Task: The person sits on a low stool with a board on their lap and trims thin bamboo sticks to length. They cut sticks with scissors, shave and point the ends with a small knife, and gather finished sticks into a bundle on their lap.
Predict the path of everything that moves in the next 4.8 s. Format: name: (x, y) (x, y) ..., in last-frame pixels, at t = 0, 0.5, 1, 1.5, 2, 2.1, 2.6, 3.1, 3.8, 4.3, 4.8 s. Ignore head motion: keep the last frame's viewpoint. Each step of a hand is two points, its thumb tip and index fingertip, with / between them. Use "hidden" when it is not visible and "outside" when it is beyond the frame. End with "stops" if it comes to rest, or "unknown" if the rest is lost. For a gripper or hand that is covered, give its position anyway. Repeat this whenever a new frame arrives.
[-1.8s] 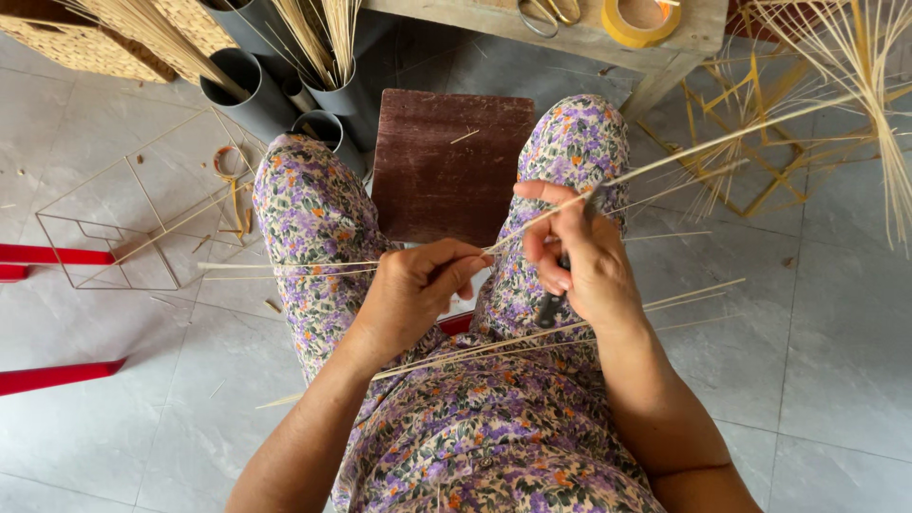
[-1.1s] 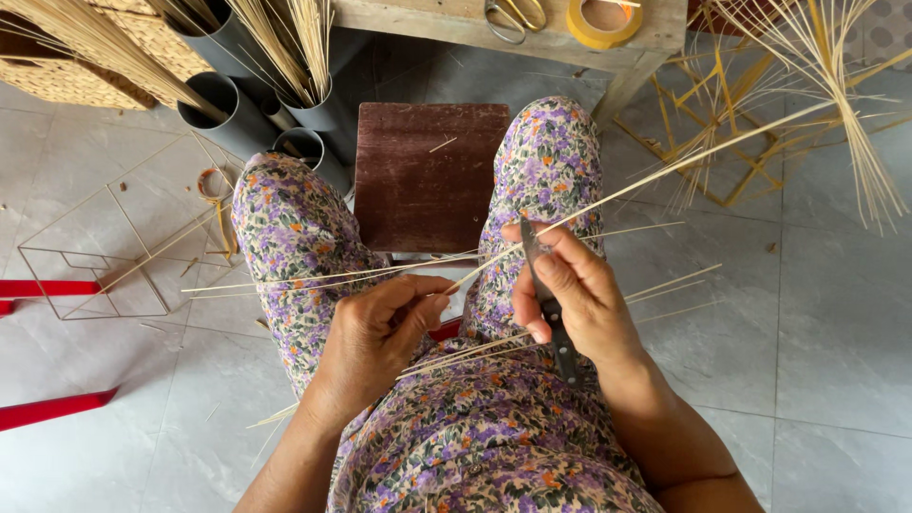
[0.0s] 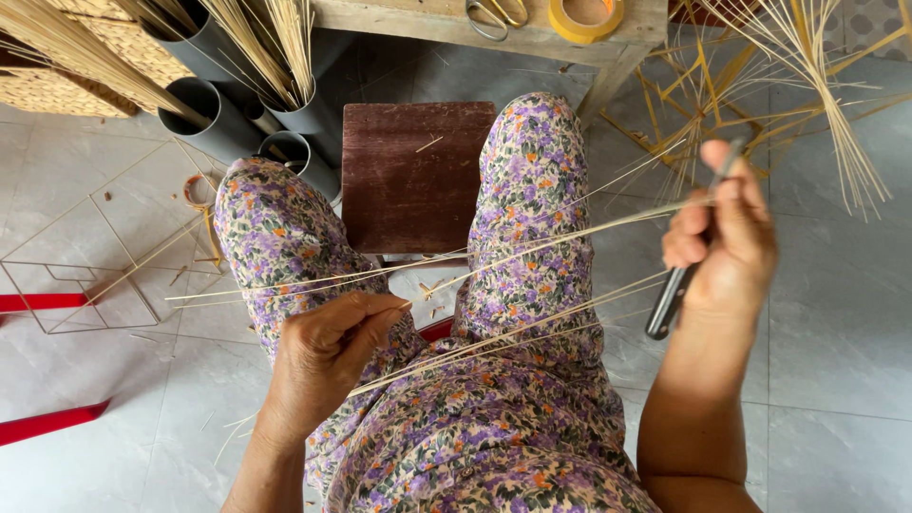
small black-handled knife: (695, 239) (577, 312) (627, 264) (601, 318) (589, 269) (617, 256) (738, 232) (531, 306) (575, 273) (529, 309) (546, 297)
long thin bamboo stick: (463, 275) (462, 266) (480, 267) (486, 250) (492, 245) (477, 255) (460, 263) (579, 197) (551, 212) (568, 204) (562, 195)
left hand: (395, 316)/(401, 303) (409, 302)/(413, 287) (409, 307)/(413, 293) (433, 289)/(438, 279) (401, 304)/(413, 299) (390, 312)/(403, 306) (375, 311)/(389, 309) (447, 290)/(463, 280) (426, 300)/(436, 299) (441, 293)/(455, 295) (437, 303)/(459, 314)
right hand: (732, 185)/(711, 157) (563, 272)/(562, 201) (632, 223)/(636, 183) (599, 254)/(594, 199) (581, 225)/(564, 193) (614, 210)/(600, 175) (776, 165)/(776, 135) (516, 277)/(490, 243) (565, 231)/(543, 204) (513, 281)/(488, 239) (528, 259)/(506, 235)

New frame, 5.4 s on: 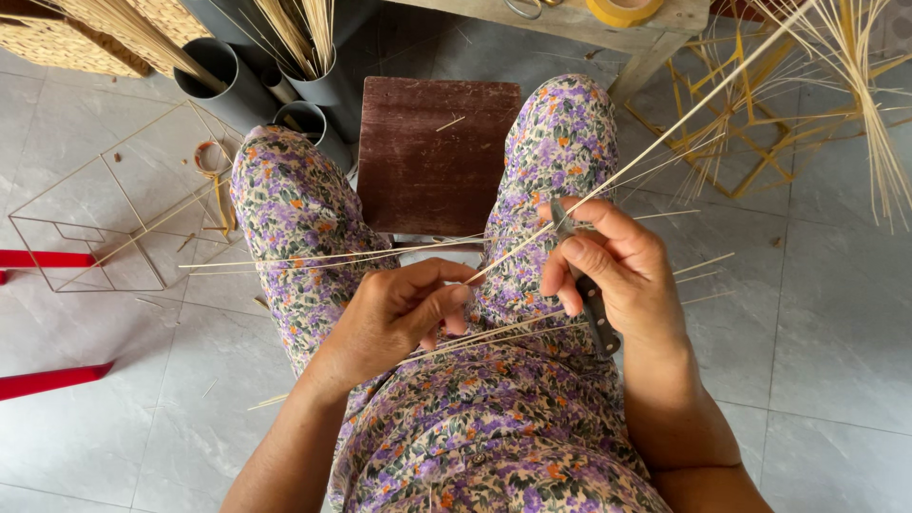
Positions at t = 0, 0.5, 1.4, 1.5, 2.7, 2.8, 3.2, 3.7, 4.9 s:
small black-handled knife: (581, 279) (565, 298) (568, 290) (578, 283) (646, 262) (632, 272) (517, 297) (550, 274) (680, 236)
long thin bamboo stick: (598, 190) (594, 166) (595, 170) (596, 172) (284, 185) (269, 163) (373, 204) (524, 205) (518, 234)
left hand: (462, 287)/(478, 282) (492, 264)/(509, 249) (483, 275)/(502, 258) (482, 277)/(503, 261) (253, 167)/(262, 152) (219, 163)/(230, 156) (362, 214)/(365, 200) (456, 270)/(456, 251) (421, 276)/(425, 266)
right hand: (570, 240)/(548, 212) (547, 269)/(543, 202) (552, 262)/(544, 216) (565, 253)/(560, 207) (676, 211)/(697, 152) (655, 236)/(664, 174) (509, 284)/(494, 222) (541, 232)/(524, 196) (704, 188)/(696, 169)

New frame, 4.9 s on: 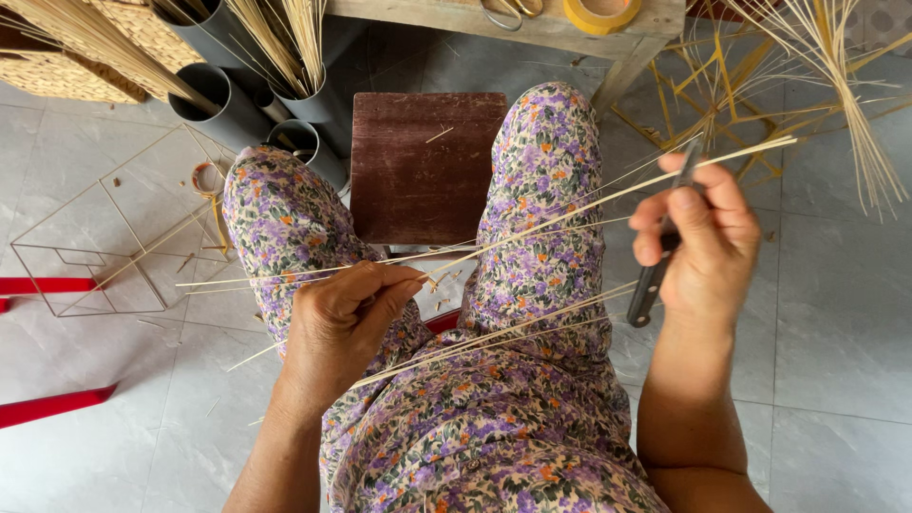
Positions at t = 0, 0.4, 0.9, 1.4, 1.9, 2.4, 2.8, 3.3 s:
small black-handled knife: (665, 235) (697, 248) (518, 302) (523, 303) (531, 306) (520, 312) (516, 291) (581, 320)
long thin bamboo stick: (506, 239) (529, 200) (569, 218) (567, 217) (561, 220) (552, 217) (552, 221) (544, 224)
left hand: (412, 285)/(416, 275) (428, 275)/(431, 261) (470, 280)/(472, 260) (478, 285)/(475, 257) (480, 294)/(482, 262) (468, 277)/(465, 254) stops
right hand: (686, 187)/(677, 168) (721, 196)/(718, 174) (510, 290)/(492, 249) (512, 283)/(496, 256) (514, 275)/(499, 257) (517, 307)/(512, 247) (513, 293)/(505, 253) (575, 268)/(571, 221)

